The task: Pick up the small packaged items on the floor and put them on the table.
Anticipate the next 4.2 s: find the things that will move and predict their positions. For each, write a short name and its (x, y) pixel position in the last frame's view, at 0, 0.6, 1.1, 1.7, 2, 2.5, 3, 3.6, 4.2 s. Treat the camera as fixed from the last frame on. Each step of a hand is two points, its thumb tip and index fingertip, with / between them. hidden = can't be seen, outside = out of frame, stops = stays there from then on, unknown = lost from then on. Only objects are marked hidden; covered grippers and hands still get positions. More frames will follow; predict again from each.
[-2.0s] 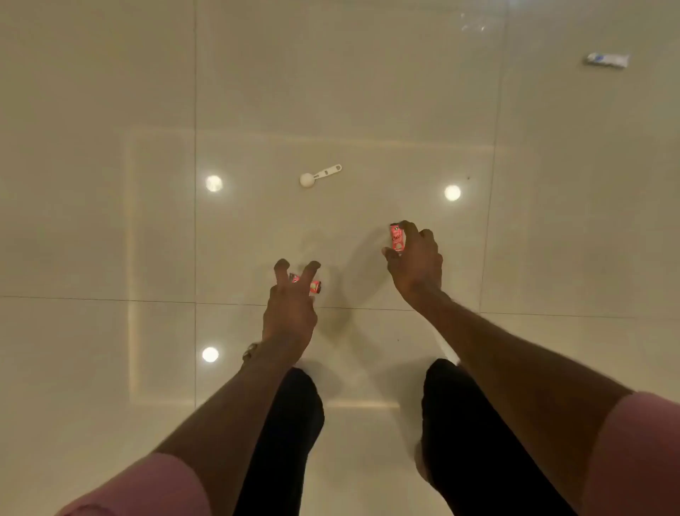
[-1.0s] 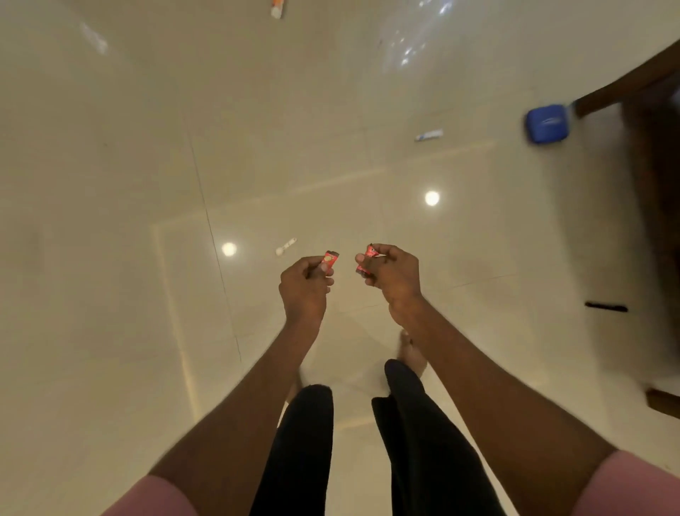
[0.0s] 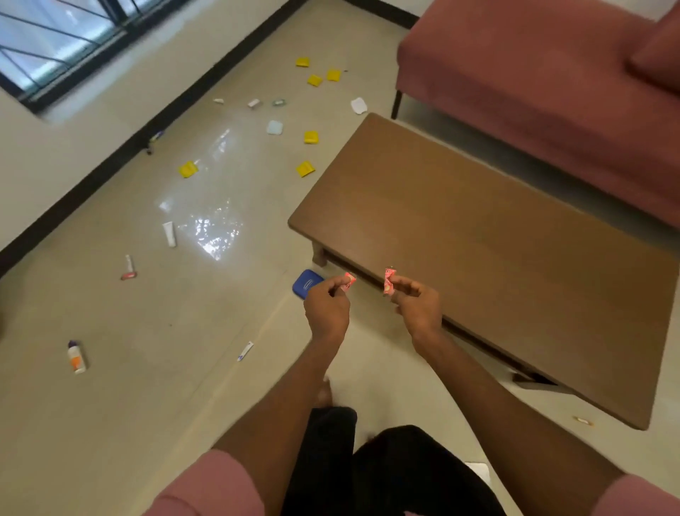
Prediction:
red wrapped candy: (348, 280) (364, 218) (366, 224) stops
red wrapped candy: (390, 281) (379, 209) (371, 213) stops
white measuring spoon: outside outside outside outside outside outside outside (205, 480) (215, 413)
left hand: (340, 287)/(348, 278) (361, 223)/(366, 216) (362, 222)/(353, 211) (254, 357)/(242, 344) outside outside outside (208, 489)/(207, 483) (218, 419)/(216, 414)
right hand: (390, 298)/(388, 284) (385, 217)/(380, 210) (381, 220)/(383, 217) (277, 322)/(275, 303) (213, 461)/(212, 445) outside (213, 469)/(211, 459) (245, 401)/(240, 394) (243, 349)/(231, 336)

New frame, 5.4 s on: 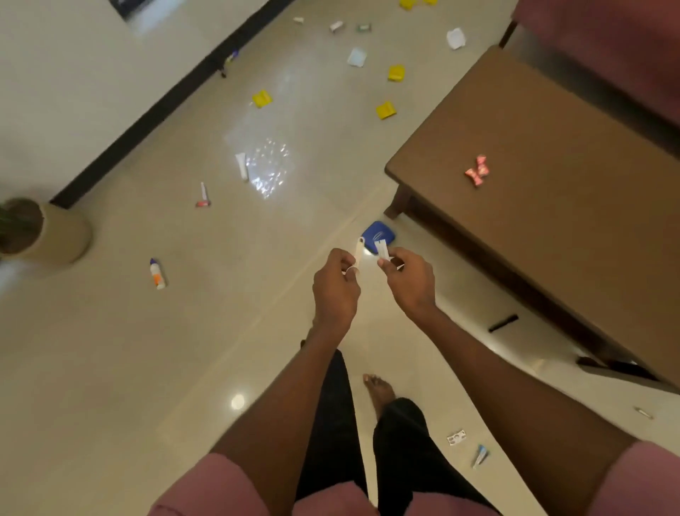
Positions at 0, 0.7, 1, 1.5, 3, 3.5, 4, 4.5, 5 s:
white measuring spoon: (358, 254) (440, 157) (440, 158) (430, 161) stops
small white ointment tube: (382, 251) (467, 173) (461, 144) stops
white and orange glue bottle with blue cap: (157, 273) (157, 273) (157, 273) (157, 273) (157, 273) (157, 273) (172, 255) (186, 242) (226, 181)
red wrapped candy: (202, 203) (202, 203) (202, 203) (202, 203) (202, 203) (202, 203) (199, 218) (207, 227) (239, 169)
left hand: (350, 270)/(351, 263) (431, 177)/(439, 170) (435, 173)/(441, 164) (427, 173)/(425, 162) (148, 269)/(145, 275) (165, 273)/(148, 274) (178, 262)/(168, 258) (188, 251)/(178, 245) (222, 188)/(217, 177)
right hand: (380, 256)/(384, 254) (462, 185)/(466, 174) (458, 159)/(458, 150) (450, 147)/(447, 139) (178, 220)/(179, 213) (194, 215)/(192, 208) (207, 222)/(199, 214) (209, 229)/(211, 229) (237, 174)/(245, 170)

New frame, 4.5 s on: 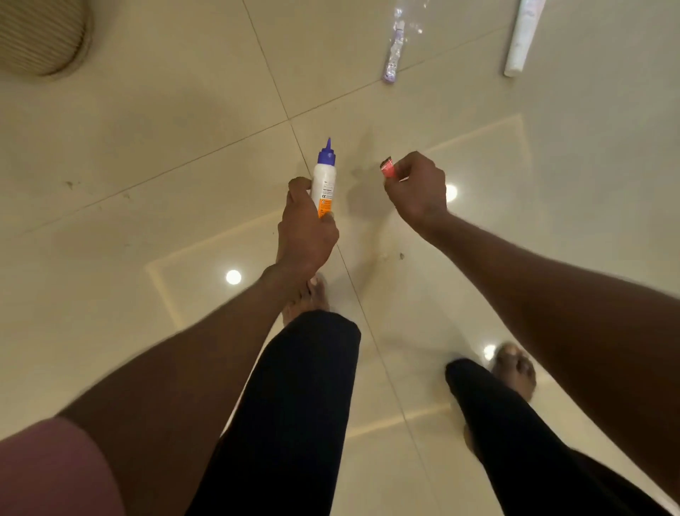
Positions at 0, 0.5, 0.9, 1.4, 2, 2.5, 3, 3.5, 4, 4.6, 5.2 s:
white and orange glue bottle with blue cap: (324, 183) hidden hidden hidden outside stops
red wrapped candy: (388, 168) hidden hidden outside outside outside stops
blue zippered case: outside outside outside outside outside outside outside (657, 228) (664, 189) hidden hidden
large white cream tube: (524, 35) (524, 35) (524, 35) (524, 35) (524, 35) (524, 35) (524, 35) (524, 35) (553, 48) hidden hidden

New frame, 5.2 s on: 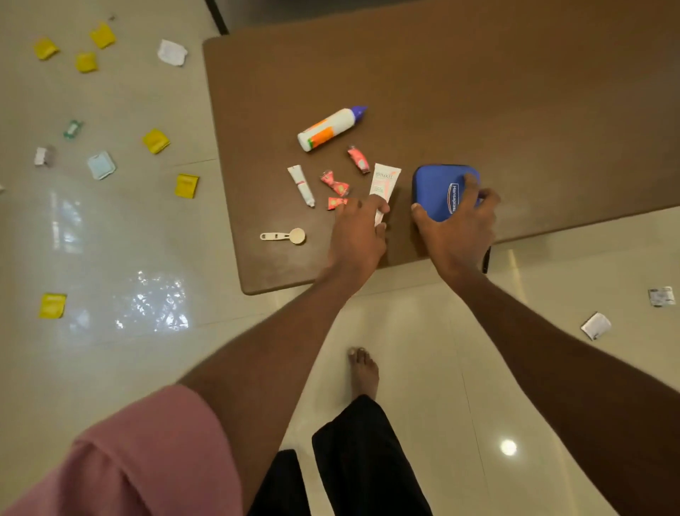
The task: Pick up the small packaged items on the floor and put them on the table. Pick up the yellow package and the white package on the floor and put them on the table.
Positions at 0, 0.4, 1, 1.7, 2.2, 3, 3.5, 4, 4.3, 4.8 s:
blue zippered case: (445, 193) (452, 180) (461, 188) stops
large white cream tube: (381, 189) (402, 188) (422, 185) stops
small purple patterned tube: (105, 460) (105, 460) (105, 460) (105, 460) (105, 460) (64, 397) outside outside (31, 345) (231, 144)
yellow square packet: (50, 307) (50, 307) (50, 307) (50, 307) (50, 307) (85, 342) outside outside (89, 309) (281, 124)
left hand: (374, 229)/(383, 213) (396, 214)/(399, 198) (135, 414)/(145, 403) outside (88, 456)/(76, 471) (66, 400)/(68, 397) outside outside (57, 354)/(33, 344) (240, 168)/(239, 162)
right hand: (415, 206)/(468, 179) (429, 193)/(474, 166) (175, 341)/(171, 337) outside (16, 353)/(7, 344) (91, 347)/(90, 343) outside outside (100, 314)/(89, 300) (294, 138)/(286, 122)

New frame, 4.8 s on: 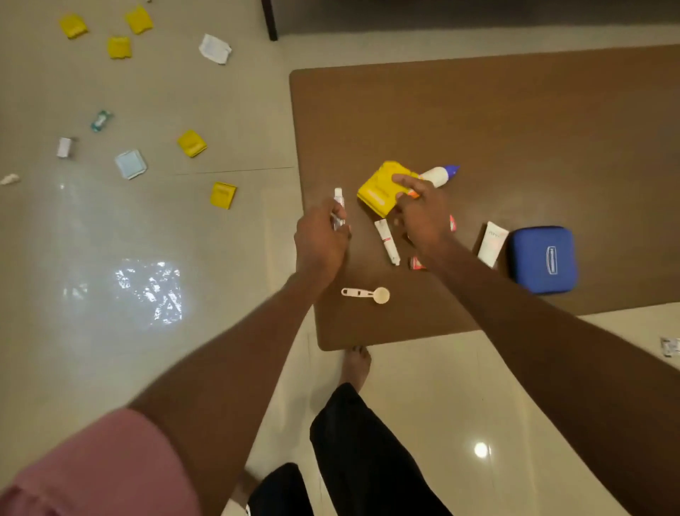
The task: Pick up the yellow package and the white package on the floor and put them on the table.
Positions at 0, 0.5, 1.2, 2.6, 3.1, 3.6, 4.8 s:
small purple patterned tube: (339, 207) (350, 178) stops
yellow square packet: (387, 187) (390, 150) stops
small black bottle: outside outside outside outside outside outside (231, 138)
blue glue stick with yellow cap: outside outside outside outside outside outside (288, 136)
left hand: (342, 230)/(342, 225) (330, 214)/(329, 204) outside/(3, 322) outside (2, 335)/outside outside (227, 156)/(229, 119)
right hand: (398, 203)/(392, 185) (398, 164)/(404, 143) (63, 261)/(50, 249) outside (10, 297)/outside outside (271, 143)/(286, 117)

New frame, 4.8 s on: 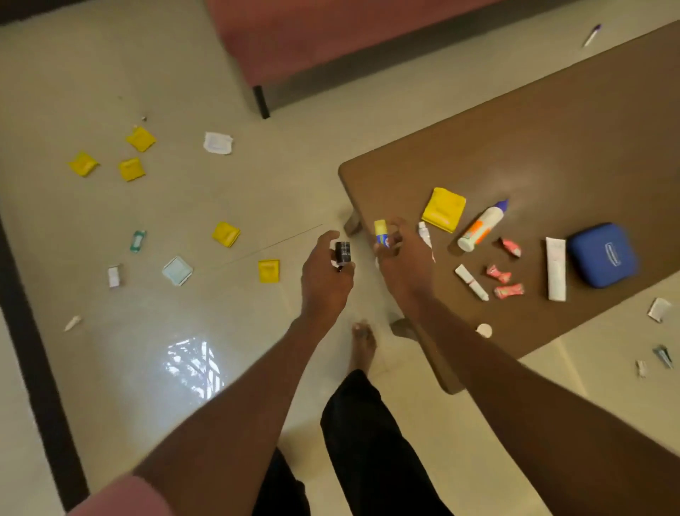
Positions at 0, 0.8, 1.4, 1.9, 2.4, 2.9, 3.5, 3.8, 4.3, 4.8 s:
small black bottle: (342, 253) (398, 194) (398, 194) (398, 194) (398, 194) (398, 194) (398, 194) (398, 194) hidden hidden
blue glue stick with yellow cap: (381, 233) (426, 169) stops
white packet with green border: (177, 271) (177, 271) (177, 271) (177, 271) (177, 271) (211, 276) (302, 227) (402, 206) (483, 159) (469, 154)
yellow square packet: (269, 270) (269, 270) (269, 270) (269, 270) (268, 272) (252, 257) (318, 198) (436, 192) (503, 167) (507, 169)
left hand: (345, 270)/(338, 240) (400, 203)/(379, 182) (262, 303)/(256, 302) (206, 298)/(195, 294) (191, 285)/(183, 271) (212, 287)/(208, 282) (310, 248)/(307, 232) (389, 227)/(394, 217) (466, 165)/(469, 157) (452, 167)/(444, 158)
right hand: (379, 248)/(382, 222) (423, 168)/(436, 151) (299, 261)/(297, 247) (251, 285)/(257, 269) (268, 285)/(260, 270) (247, 261)/(247, 252) (313, 204)/(320, 192) (424, 198)/(432, 189) (499, 184)/(506, 172) (462, 181)/(467, 175)

